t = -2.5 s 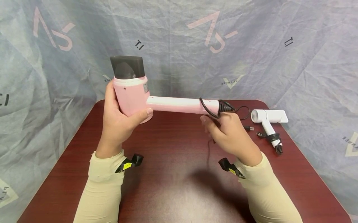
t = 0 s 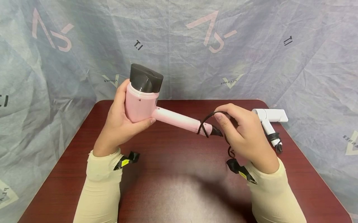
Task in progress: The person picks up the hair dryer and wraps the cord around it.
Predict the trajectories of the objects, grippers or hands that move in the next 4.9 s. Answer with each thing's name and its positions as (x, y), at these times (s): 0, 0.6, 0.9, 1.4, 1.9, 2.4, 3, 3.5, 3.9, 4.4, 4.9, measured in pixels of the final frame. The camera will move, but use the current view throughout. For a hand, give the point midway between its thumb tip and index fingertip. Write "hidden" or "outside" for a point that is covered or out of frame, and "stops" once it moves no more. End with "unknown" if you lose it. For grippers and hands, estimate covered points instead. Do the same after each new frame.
pink hair dryer with black cord: (155, 113) (154, 116) (152, 113) (151, 105) (146, 100) (145, 98) (147, 100) (151, 105) (152, 109) (152, 115) (152, 115)
left hand: (145, 100) (145, 103) (143, 100) (142, 96) (137, 90) (136, 89) (136, 90) (140, 93) (143, 97) (143, 101) (142, 101)
right hand: (215, 116) (208, 114) (204, 115) (204, 121) (193, 123) (194, 128) (200, 120) (202, 118) (202, 120) (198, 123) (197, 123)

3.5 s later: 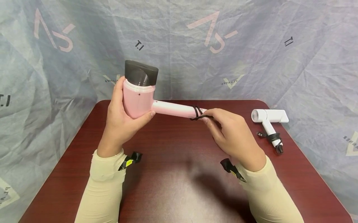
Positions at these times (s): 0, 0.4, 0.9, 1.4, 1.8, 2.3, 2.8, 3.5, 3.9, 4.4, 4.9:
pink hair dryer with black cord: (153, 106) (153, 110) (153, 115) (154, 116) (152, 113) (152, 110) (149, 103) (144, 97) (147, 98) (153, 104) (157, 109)
left hand: (142, 94) (144, 97) (145, 101) (144, 101) (142, 100) (142, 97) (138, 92) (134, 88) (136, 89) (141, 92) (146, 95)
right hand: (203, 119) (204, 121) (199, 123) (199, 124) (200, 121) (200, 118) (203, 118) (199, 129) (195, 129) (200, 124) (205, 121)

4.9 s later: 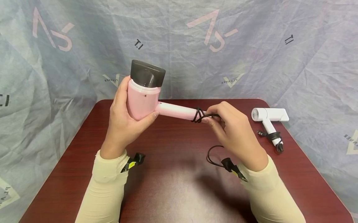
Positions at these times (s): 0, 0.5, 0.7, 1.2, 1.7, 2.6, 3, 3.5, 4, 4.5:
pink hair dryer with black cord: (157, 108) (156, 111) (152, 114) (152, 117) (153, 113) (153, 103) (150, 100) (144, 95) (147, 95) (160, 104)
left hand: (146, 94) (146, 97) (142, 98) (141, 99) (142, 97) (142, 90) (139, 88) (132, 85) (132, 86) (148, 91)
right hand: (205, 119) (206, 119) (205, 121) (202, 122) (198, 119) (202, 123) (193, 118) (192, 125) (193, 123) (202, 116)

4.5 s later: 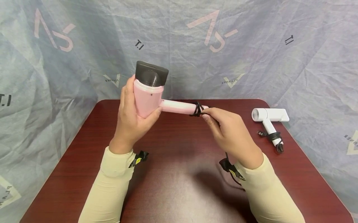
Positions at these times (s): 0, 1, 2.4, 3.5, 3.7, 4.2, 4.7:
pink hair dryer with black cord: (160, 105) (162, 114) (154, 108) (148, 97) (144, 96) (151, 100) (161, 110)
left hand: (148, 92) (152, 98) (139, 93) (131, 86) (127, 86) (135, 88) (148, 96)
right hand: (203, 116) (208, 117) (202, 126) (194, 125) (195, 133) (200, 129) (207, 121)

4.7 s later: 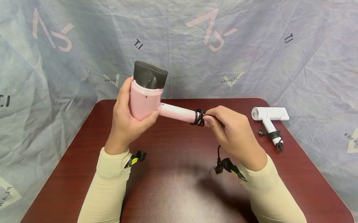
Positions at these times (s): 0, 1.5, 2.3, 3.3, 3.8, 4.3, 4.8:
pink hair dryer with black cord: (159, 108) (157, 117) (151, 103) (140, 95) (149, 99) (156, 104) (159, 109)
left hand: (147, 94) (144, 99) (135, 87) (123, 83) (136, 87) (143, 89) (147, 93)
right hand: (205, 119) (199, 121) (191, 123) (190, 131) (196, 128) (202, 119) (205, 118)

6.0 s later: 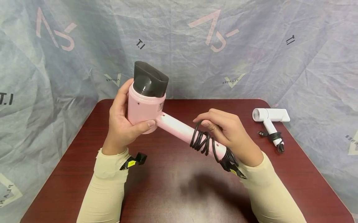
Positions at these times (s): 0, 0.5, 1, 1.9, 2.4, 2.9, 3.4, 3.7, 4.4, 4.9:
pink hair dryer with black cord: (158, 119) (156, 113) (155, 108) (147, 99) (150, 99) (157, 105) (161, 115) (160, 117) (160, 115) (158, 106)
left hand: (145, 100) (141, 96) (138, 91) (131, 84) (135, 85) (145, 91) (151, 97) (152, 100) (149, 97) (145, 91)
right hand: (200, 124) (192, 127) (197, 130) (187, 128) (190, 129) (196, 125) (199, 126) (200, 126) (197, 122) (195, 125)

